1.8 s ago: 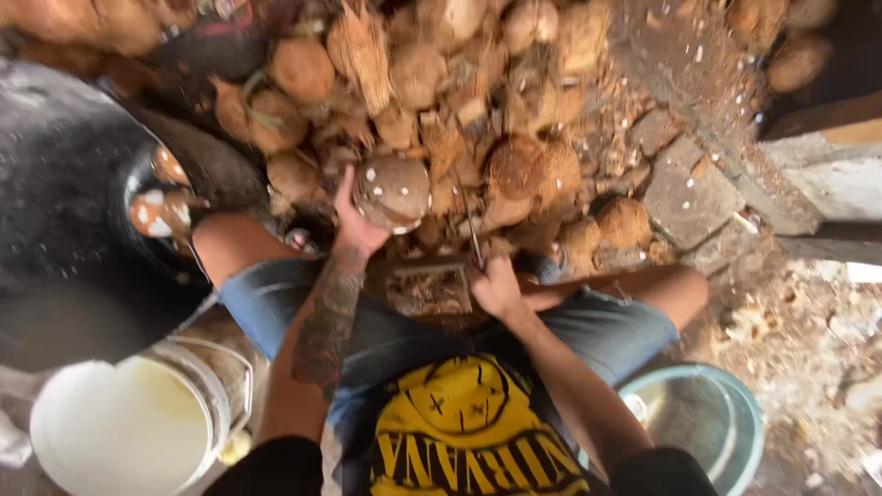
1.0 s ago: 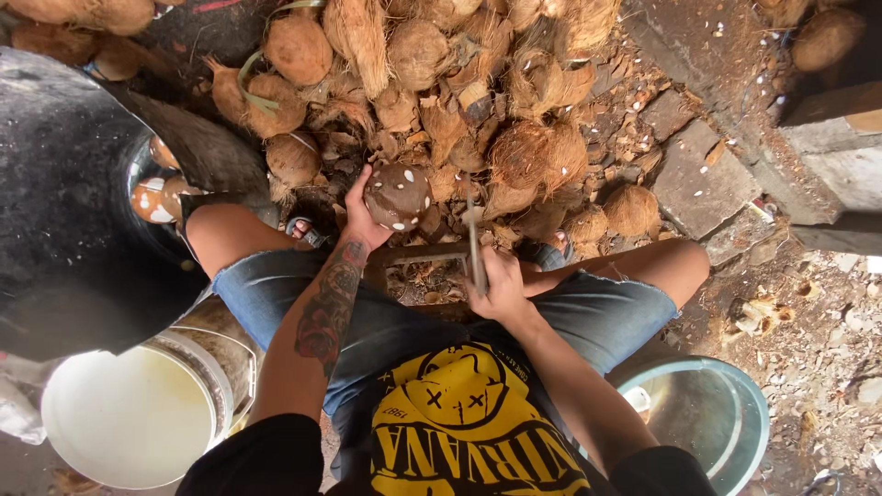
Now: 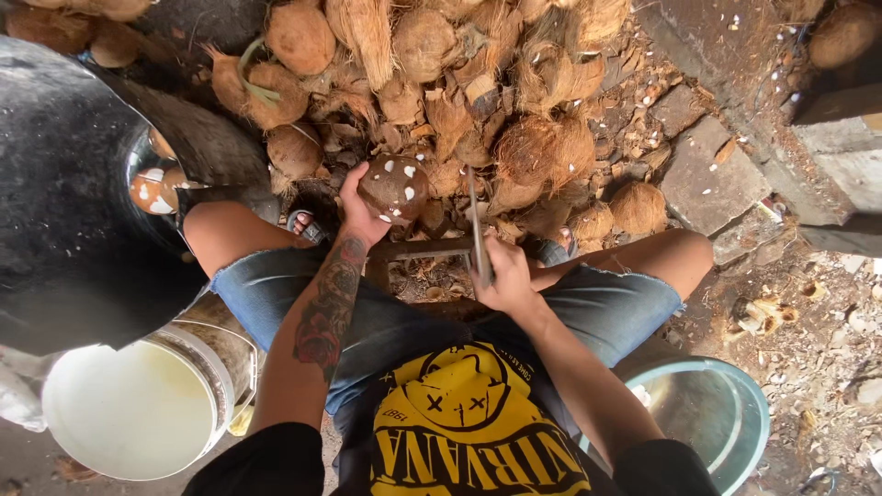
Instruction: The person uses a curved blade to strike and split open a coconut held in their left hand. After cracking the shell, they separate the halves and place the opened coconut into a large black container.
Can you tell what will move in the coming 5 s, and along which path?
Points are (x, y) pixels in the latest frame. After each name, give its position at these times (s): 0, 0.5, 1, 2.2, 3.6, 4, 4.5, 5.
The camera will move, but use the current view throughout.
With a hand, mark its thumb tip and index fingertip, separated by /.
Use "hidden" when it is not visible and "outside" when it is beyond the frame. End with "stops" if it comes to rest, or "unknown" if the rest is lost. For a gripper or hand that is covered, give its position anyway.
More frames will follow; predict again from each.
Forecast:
curved steel blade with black handle: (477, 231) (464, 241) (427, 227) (507, 78) (507, 78) (507, 78) (507, 78) (503, 63)
shelled dark brown coconut with white spots: (394, 189) (398, 181) (391, 178) (357, 138) (98, 159) (125, 177) stops
left hand: (369, 168)/(390, 167) (370, 158)/(400, 161) (358, 156)/(392, 164) (281, 125)/(332, 124) (67, 248)/(117, 223) (14, 249)/(69, 217) (2, 140)/(24, 106) (256, 85)/(287, 95)
right hand: (475, 270)/(472, 263) (459, 271)/(468, 262) (454, 267)/(456, 244) (365, 119)/(378, 113) (141, 168)/(95, 156) (128, 170)/(83, 139) (352, 37)/(339, 6) (512, 132)/(544, 88)

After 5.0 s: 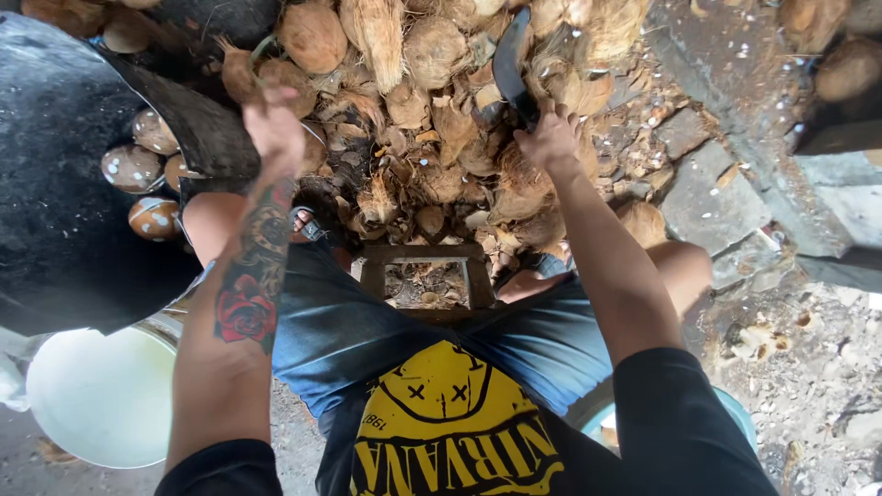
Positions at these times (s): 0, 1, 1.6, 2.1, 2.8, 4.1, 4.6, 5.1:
curved steel blade with black handle: (513, 74) (606, 163) (583, 165) (526, 187) (493, 184) (443, 244) (439, 247) (433, 293)
fibrous light brown coconut: (379, 197) (379, 197) (375, 196) (392, 184) (406, 187) (387, 192) (388, 193) (380, 185)
left hand: (268, 80)/(298, 91) (361, 174)/(331, 169) (380, 166)/(348, 197) (387, 171)/(376, 183) (377, 158)/(403, 164) (358, 167)/(388, 173) (359, 167)/(391, 179) (342, 164)/(386, 167)
right hand: (517, 143)/(551, 101) (577, 194)/(581, 193) (550, 204)/(552, 197) (490, 211)/(502, 197) (447, 215)/(476, 192) (438, 310)/(449, 321) (444, 298)/(452, 303) (438, 345)/(435, 346)

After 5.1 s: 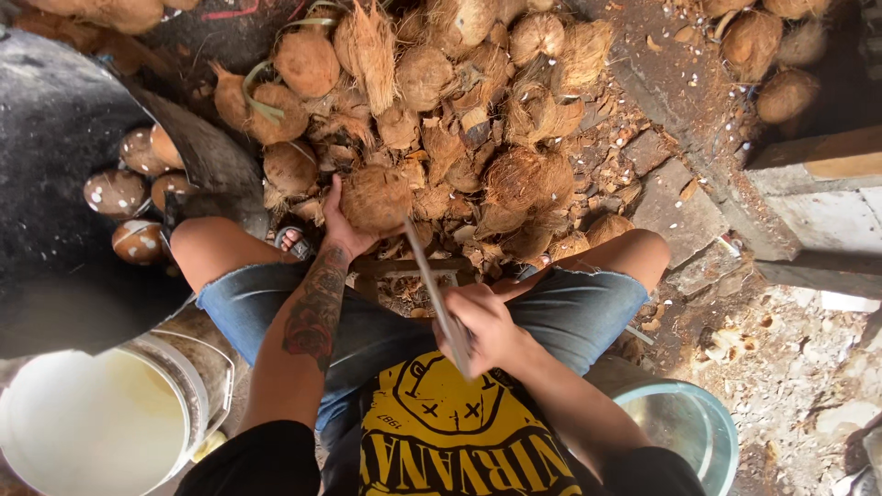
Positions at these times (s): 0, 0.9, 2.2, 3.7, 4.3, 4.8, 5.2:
curved steel blade with black handle: (434, 293) (421, 254) (490, 286) (420, 240) (436, 262) (452, 285) (441, 262)
right hand: (442, 339)/(439, 341) (443, 311)/(454, 314) (449, 299)/(448, 297) (434, 302)/(442, 305) (425, 313)/(431, 312) (432, 357)/(445, 357) (439, 310)/(445, 306)

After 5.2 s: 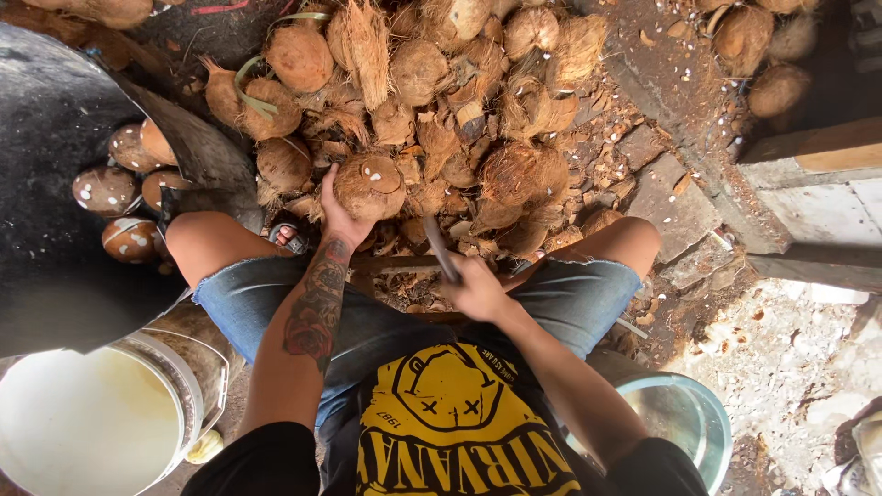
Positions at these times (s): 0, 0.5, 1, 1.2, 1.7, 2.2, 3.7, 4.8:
curved steel blade with black handle: (438, 248) (511, 263) (455, 219) (486, 301) (435, 243) (421, 231) (452, 241) (527, 271)
left hand: (335, 167)/(360, 167) (334, 165)/(363, 173) (348, 162)/(380, 172) (354, 165)/(380, 184) (352, 166)/(385, 169) (341, 169)/(384, 183) (357, 170)/(370, 178) (353, 161)/(375, 169)
right hand: (437, 296)/(443, 292) (450, 292)/(449, 292) (453, 301)/(456, 307) (454, 301)/(456, 298) (436, 296)/(439, 303) (444, 289)/(451, 294) (464, 287)/(472, 296) (471, 289)/(472, 293)

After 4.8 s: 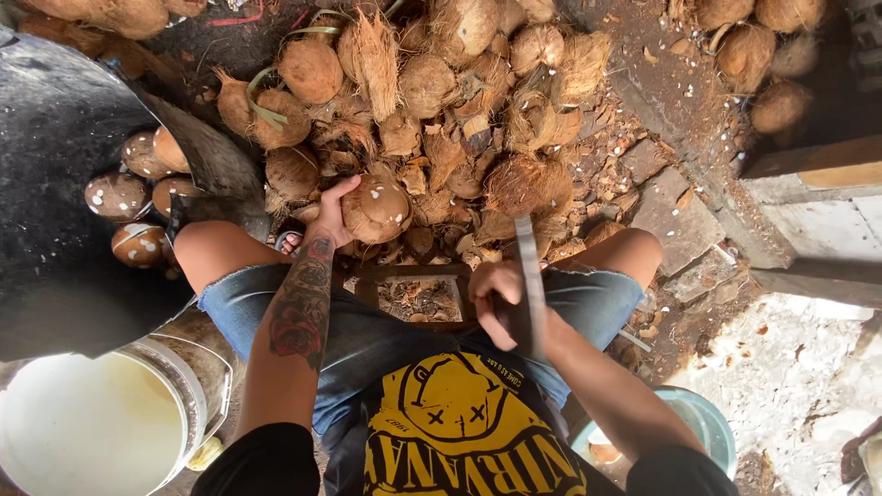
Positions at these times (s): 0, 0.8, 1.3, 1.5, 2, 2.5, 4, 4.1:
curved steel blade with black handle: (529, 287) (458, 260) (454, 243) (445, 246) (499, 297) (476, 230) (482, 226) (517, 253)
left hand: (360, 178)/(381, 185) (383, 195)/(395, 197) (373, 184)/(389, 192) (376, 188)/(390, 189) (370, 182)/(384, 186) (369, 187)/(385, 191) (348, 179)/(379, 190) (356, 187)/(381, 197)
right hand: (474, 304)/(475, 308) (470, 314)/(477, 320) (472, 298)/(483, 304) (468, 302)/(477, 305) (458, 304)/(462, 302) (470, 299)/(474, 304) (472, 321)/(476, 323) (473, 325)/(478, 327)

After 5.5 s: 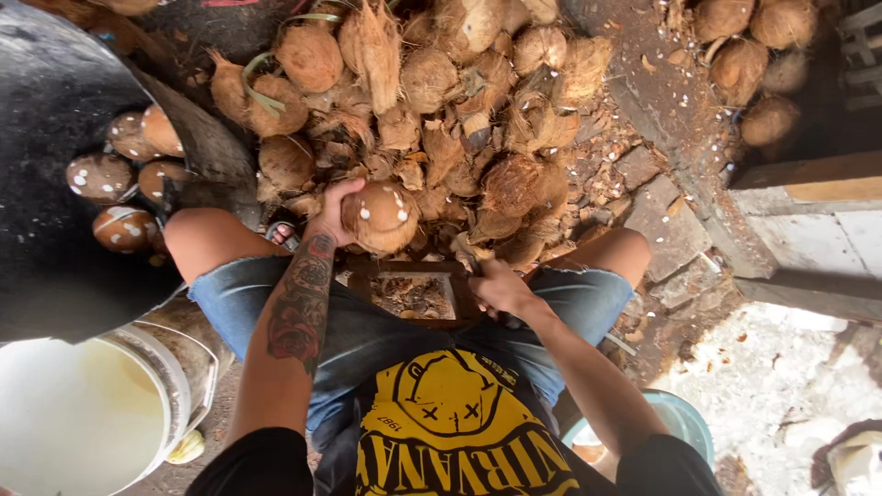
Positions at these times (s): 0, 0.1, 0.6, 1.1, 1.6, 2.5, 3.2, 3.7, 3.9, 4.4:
curved steel blade with black handle: (475, 266) (482, 267) (472, 268) (440, 251) (444, 253) (439, 250) (516, 223) (419, 244) (423, 244) (451, 258)
left hand: (366, 183)/(384, 192) (365, 184)/(383, 194) (380, 193)/(390, 199) (372, 180)/(389, 194) (365, 171)/(390, 178) (374, 179)/(380, 169) (359, 181)/(384, 178) (372, 171)/(377, 176) (382, 177)/(380, 178) (374, 171)/(375, 170)
right hand: (473, 294)/(480, 310) (481, 299)/(485, 306) (475, 297)/(480, 315) (465, 294)/(474, 290) (439, 302)/(437, 303) (442, 297)/(449, 303) (476, 305)/(483, 308) (441, 302)/(436, 280) (429, 289)/(431, 300) (438, 285)/(441, 300)

